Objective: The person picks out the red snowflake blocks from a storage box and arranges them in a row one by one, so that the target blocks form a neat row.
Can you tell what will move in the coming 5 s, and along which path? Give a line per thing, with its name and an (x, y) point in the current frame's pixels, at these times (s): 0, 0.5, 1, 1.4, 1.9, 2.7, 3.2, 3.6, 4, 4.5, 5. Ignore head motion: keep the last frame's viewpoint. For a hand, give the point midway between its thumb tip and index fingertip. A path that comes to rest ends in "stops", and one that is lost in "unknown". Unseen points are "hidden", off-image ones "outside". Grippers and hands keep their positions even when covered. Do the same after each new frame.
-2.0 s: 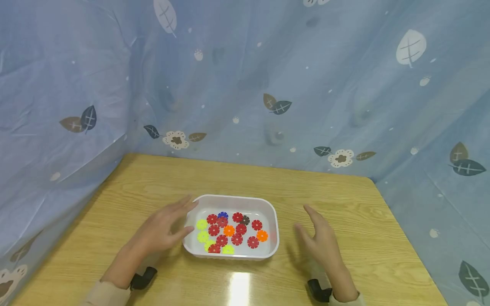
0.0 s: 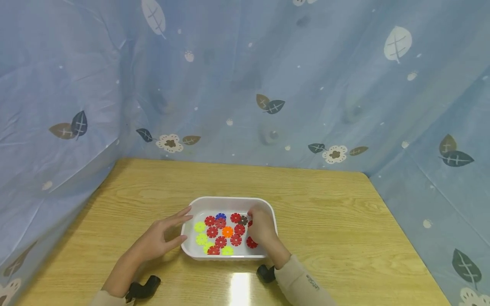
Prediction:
red snowflake block: (251, 223) (249, 225) (249, 222) (248, 221) (273, 208) (286, 216) stops
right hand: (250, 223) (251, 227) (249, 227) (249, 221) (275, 208) (290, 215) (292, 212) (275, 209) (252, 217) (236, 223) (236, 231)

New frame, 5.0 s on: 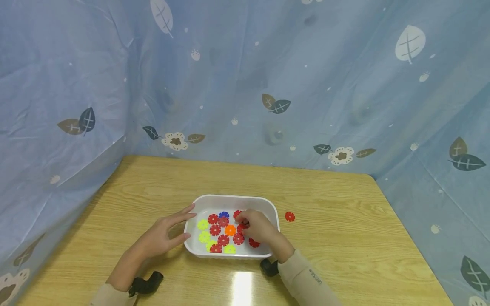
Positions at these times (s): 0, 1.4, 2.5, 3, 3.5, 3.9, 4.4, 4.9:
red snowflake block: (242, 228) (265, 208) (301, 216) stops
right hand: (239, 230) (267, 208) (306, 217) (308, 214) (286, 210) (264, 218) (248, 229) (252, 241)

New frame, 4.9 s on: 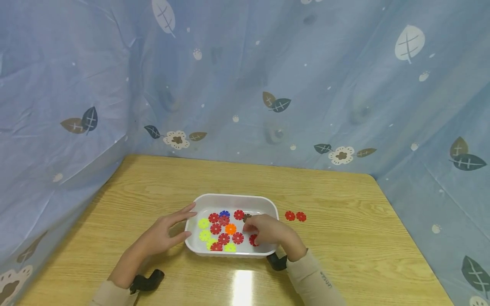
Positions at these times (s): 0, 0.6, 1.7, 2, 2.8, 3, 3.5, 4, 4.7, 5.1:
red snowflake block: (254, 241) (253, 239) (245, 233) (251, 225) (307, 208) (311, 210) (312, 217) stops
right hand: (252, 240) (254, 240) (247, 237) (252, 227) (311, 208) (315, 210) (317, 216) (318, 207) (268, 210) (244, 219)

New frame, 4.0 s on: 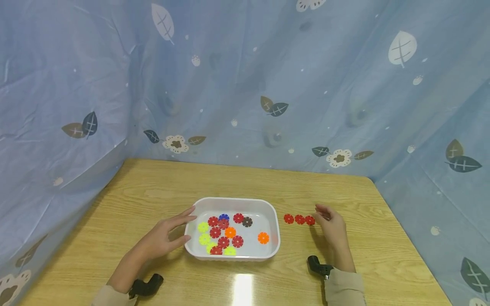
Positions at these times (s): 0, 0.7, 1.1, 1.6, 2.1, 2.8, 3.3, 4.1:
red snowflake block: (237, 241) (237, 241) (237, 241) (237, 241) (237, 241) (238, 243) (237, 239) (262, 215)
right hand: (317, 210) (267, 212) (243, 221) (236, 234) (239, 243) (240, 246) (239, 244) (264, 217)

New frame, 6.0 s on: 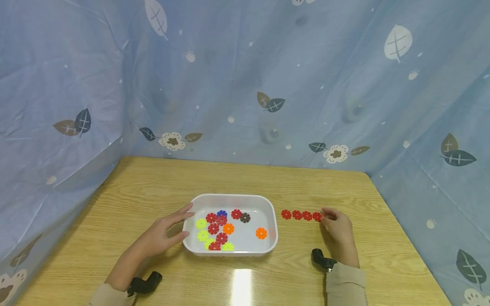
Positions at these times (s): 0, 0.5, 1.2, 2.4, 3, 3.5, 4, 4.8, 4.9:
red snowflake block: (236, 214) (236, 214) (236, 214) (235, 215) (235, 218) (235, 217) (234, 209) (303, 200) (310, 203)
right hand: (325, 215) (306, 197) (247, 205) (235, 218) (235, 222) (233, 220) (235, 209) (307, 200) (313, 202)

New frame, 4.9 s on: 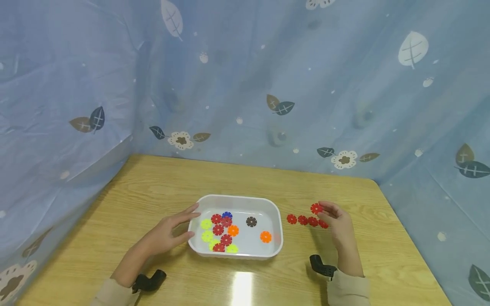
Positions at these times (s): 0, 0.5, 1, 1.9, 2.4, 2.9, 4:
red snowflake block: (316, 208) (334, 221) stops
right hand: (320, 207) (339, 221) (341, 226) (295, 204) (254, 216) (217, 237) (215, 247)

